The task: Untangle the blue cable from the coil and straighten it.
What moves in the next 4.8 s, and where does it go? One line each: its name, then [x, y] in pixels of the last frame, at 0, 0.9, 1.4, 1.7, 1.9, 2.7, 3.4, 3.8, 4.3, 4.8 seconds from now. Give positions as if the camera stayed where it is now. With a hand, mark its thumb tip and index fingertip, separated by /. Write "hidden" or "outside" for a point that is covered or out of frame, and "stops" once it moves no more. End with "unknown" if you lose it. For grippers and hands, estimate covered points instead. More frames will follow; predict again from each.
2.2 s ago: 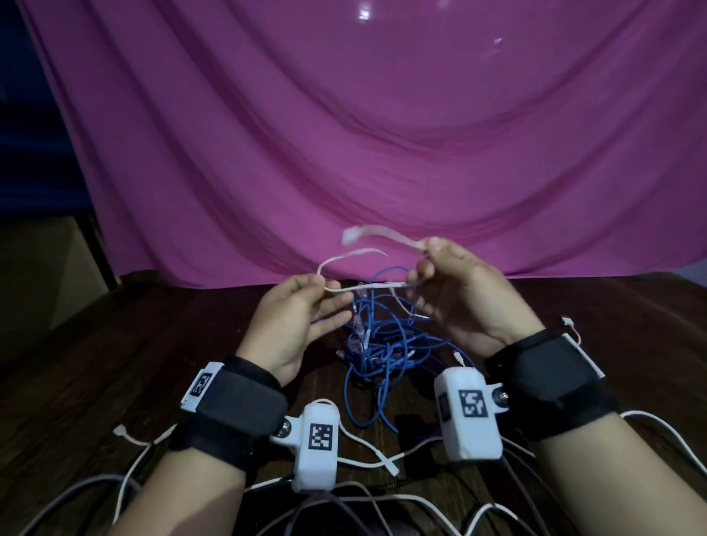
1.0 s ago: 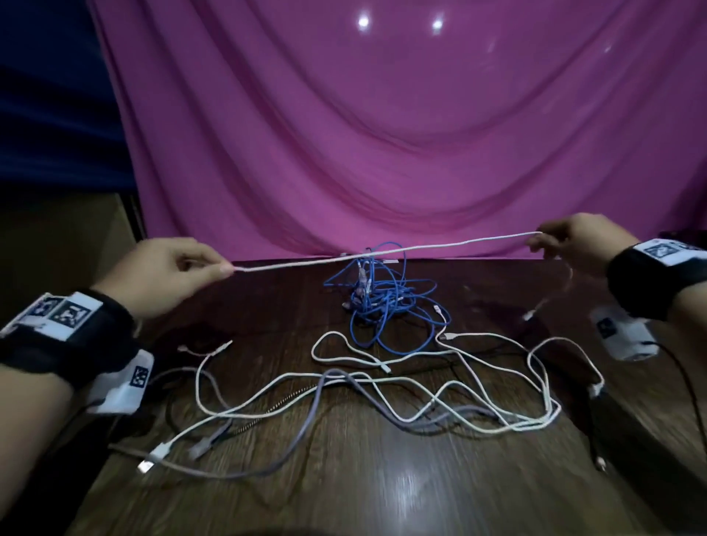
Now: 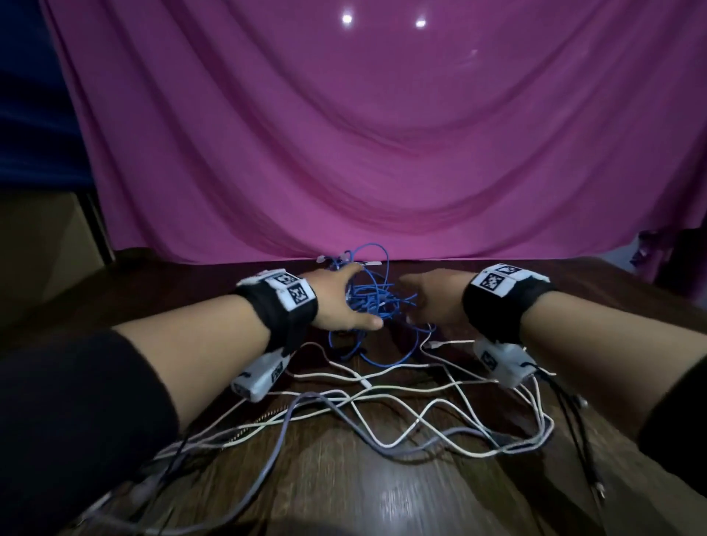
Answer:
tangled bundle of blue cables: [372, 301] [322, 256] [318, 284] [316, 286] [323, 287] [352, 283] [357, 280] [358, 280] [353, 287] [350, 289]
left hand: [380, 326]/[363, 265] [278, 237]/[279, 236] [283, 271]/[288, 278] [283, 272]/[288, 277] [302, 276]/[291, 269] [328, 281]/[326, 276] [330, 252]/[341, 250] [340, 249]/[349, 252] [330, 248]/[334, 252] [341, 243]/[348, 243]
right hand: [404, 321]/[396, 293] [408, 242]/[409, 247] [391, 277]/[398, 278] [381, 292]/[393, 291] [372, 276]/[391, 288] [374, 250]/[382, 258] [384, 260]/[389, 268] [360, 256]/[359, 257] [363, 266]/[369, 264] [351, 257]/[355, 255]

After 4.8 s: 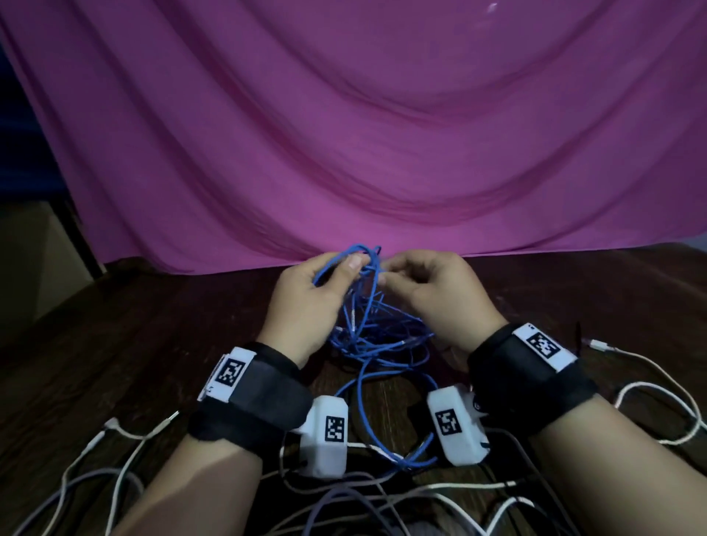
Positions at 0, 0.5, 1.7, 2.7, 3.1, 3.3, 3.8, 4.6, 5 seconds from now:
tangled bundle of blue cables: [373, 323] [375, 320] [375, 332] [369, 310] [363, 314] [365, 320] [362, 317] [365, 303] [354, 310]
left hand: [358, 259]/[368, 258] [351, 262]/[376, 260] [230, 208]/[251, 214] [290, 270]/[296, 272] [285, 288]/[288, 286] [281, 291]/[283, 287] [274, 293]/[278, 290] [357, 278]/[351, 272] [338, 263]/[334, 264]
right hand: [373, 277]/[378, 275] [365, 277]/[368, 244] [385, 260]/[385, 271] [401, 265]/[402, 269] [402, 335]/[373, 274] [400, 359]/[372, 295] [379, 356]/[380, 287] [417, 211]/[404, 190] [360, 261]/[375, 274]

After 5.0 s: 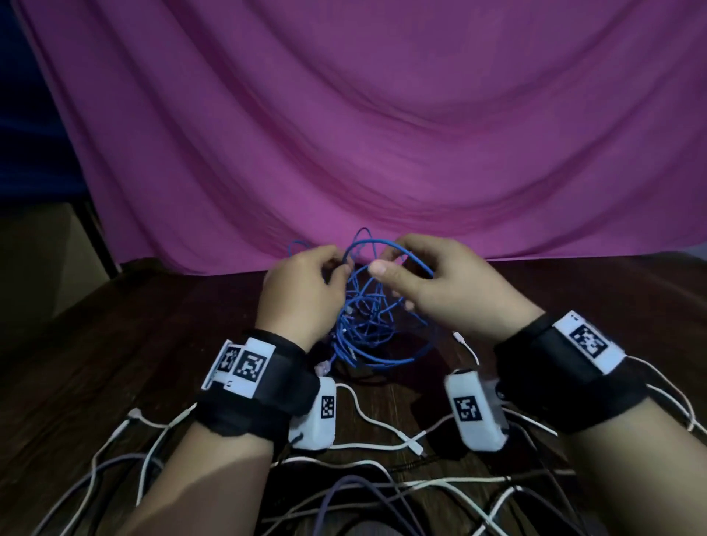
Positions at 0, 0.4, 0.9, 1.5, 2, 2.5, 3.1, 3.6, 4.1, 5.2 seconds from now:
tangled bundle of blue cables: [367, 309] [356, 308] [361, 308] [355, 306] [361, 302] [376, 287] [374, 291] [375, 298] [368, 307] [378, 319]
blue ethernet cable: hidden [542, 151] [504, 279] [452, 177] [415, 266] [461, 277] [468, 197] [463, 196] [457, 195] [525, 171]
left hand: [351, 266]/[347, 267] [342, 300]/[343, 307] [362, 301]/[367, 311] [318, 230]/[339, 254] [383, 258]/[352, 258] [223, 265]/[224, 249] [383, 286]/[376, 298] [377, 254]/[364, 284] [340, 290]/[334, 299] [405, 264]/[402, 248]
right hand: [374, 263]/[387, 277] [499, 144]/[457, 146] [502, 188]/[469, 208] [503, 183]/[487, 194] [409, 274]/[414, 287] [484, 279]/[473, 287] [484, 211]/[473, 207] [378, 282]/[373, 276] [476, 196]/[460, 213] [537, 190]/[522, 196]

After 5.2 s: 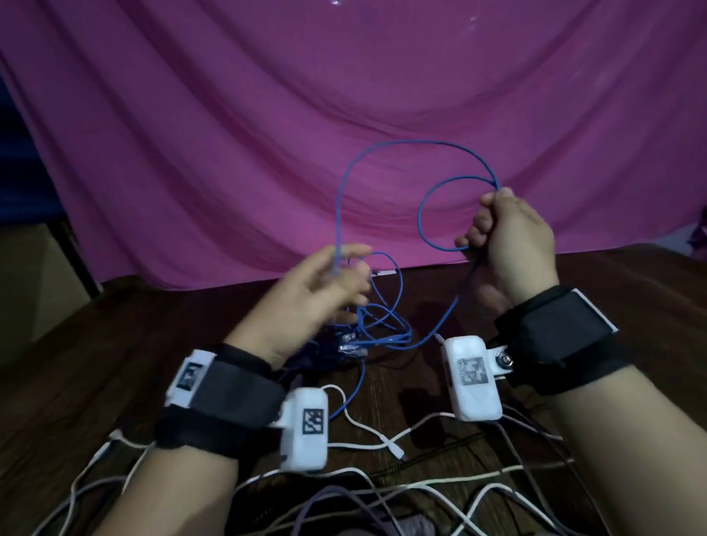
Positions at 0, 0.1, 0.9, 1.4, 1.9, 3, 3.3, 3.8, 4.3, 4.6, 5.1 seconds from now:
tangled bundle of blue cables: [353, 326] [326, 313] [312, 311] [319, 310] [346, 315] [339, 320] [343, 320] [339, 324] [351, 324] [339, 321] [340, 319]
blue ethernet cable: [475, 179] [475, 175] [412, 296] [419, 375] [419, 375] [419, 375] [426, 389] [413, 270] [416, 269] [414, 397] [395, 296]
left hand: [373, 271]/[373, 255] [412, 338]/[403, 300] [278, 256]/[289, 262] [286, 238]/[306, 262] [330, 252]/[341, 281] [336, 273]/[335, 294] [334, 281]/[338, 298] [264, 274]/[273, 275] [346, 323]/[347, 318] [313, 293]/[307, 310] [314, 300]/[306, 265]
right hand: [500, 193]/[485, 200] [498, 193]/[485, 200] [420, 253]/[441, 276] [363, 307]/[369, 294] [370, 258]/[363, 269] [371, 296]/[375, 276] [397, 271]/[397, 274] [426, 219]/[426, 225] [426, 234]/[407, 236] [371, 265]/[352, 273] [396, 256]/[383, 263]

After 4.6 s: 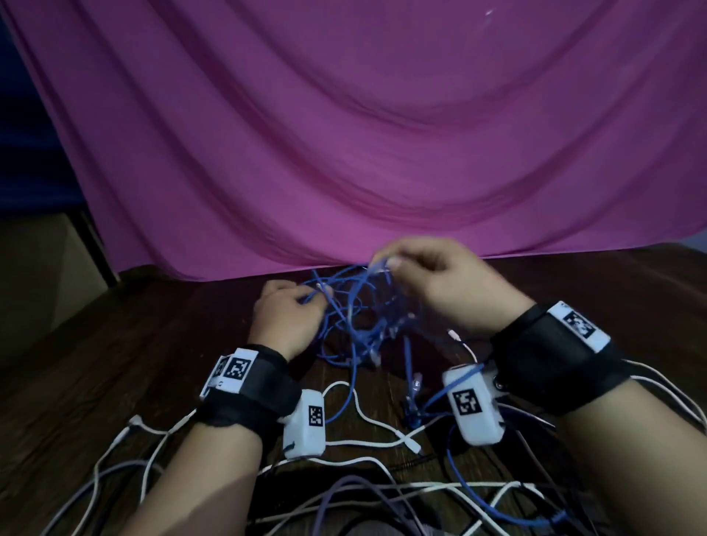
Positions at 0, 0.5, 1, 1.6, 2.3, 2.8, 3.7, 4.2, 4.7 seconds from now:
tangled bundle of blue cables: [357, 315] [358, 313] [364, 314] [370, 331] [375, 333] [368, 335] [337, 347] stops
blue ethernet cable: [442, 392] [420, 290] [414, 309] [431, 257] [425, 258] [419, 281] [423, 277] [418, 199] [441, 296]
left hand: [329, 286]/[323, 303] [331, 294]/[323, 258] [337, 272]/[333, 285] [361, 337]/[355, 313] [370, 318]/[366, 318] [348, 311]/[344, 315] [294, 250]/[294, 277] unknown
right hand: [391, 259]/[372, 267] [415, 250]/[402, 258] [415, 274]/[409, 287] [441, 255]/[434, 264] [439, 262]/[420, 265] [426, 284]/[426, 295] [408, 267]/[424, 275] [551, 180]/[559, 201] outside/[659, 244]

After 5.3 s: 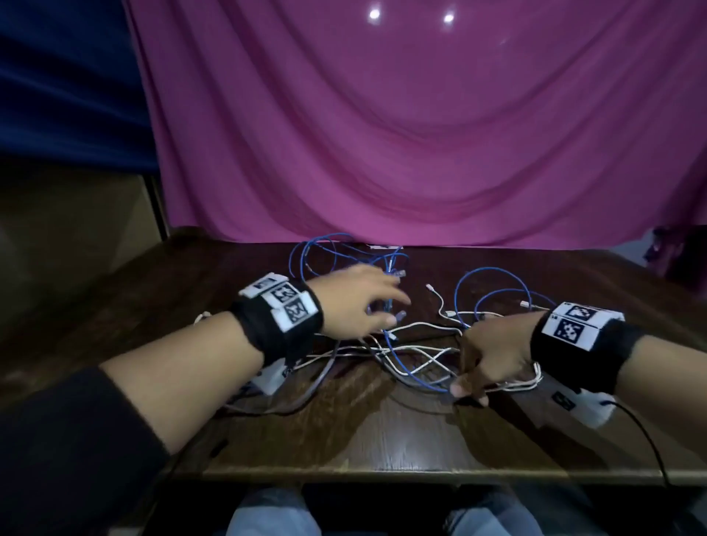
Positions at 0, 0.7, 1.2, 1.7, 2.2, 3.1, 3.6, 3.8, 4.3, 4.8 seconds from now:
tangled bundle of blue cables: [351, 261] [336, 269] [370, 232] [374, 241] [380, 244] [365, 244] [376, 248] [378, 250] [374, 248] [363, 247]
blue ethernet cable: [425, 386] [403, 382] [390, 356] [406, 357] stops
left hand: [393, 318]/[406, 299] [388, 365]/[388, 363] [374, 328]/[375, 325] [404, 276]/[395, 285] [370, 248]/[374, 253] [345, 229]/[355, 235] [365, 208]/[376, 219] [350, 214]/[368, 228] [362, 248]/[366, 253] [342, 232]/[342, 235]
right hand: [447, 389]/[476, 398] [353, 274]/[365, 277] [399, 219]/[404, 224] [396, 232]/[391, 232] [407, 229]/[399, 228] [370, 246]/[376, 255] [390, 232]/[394, 240] [409, 222]/[411, 235] [427, 211]/[433, 209] [393, 248]/[402, 246]

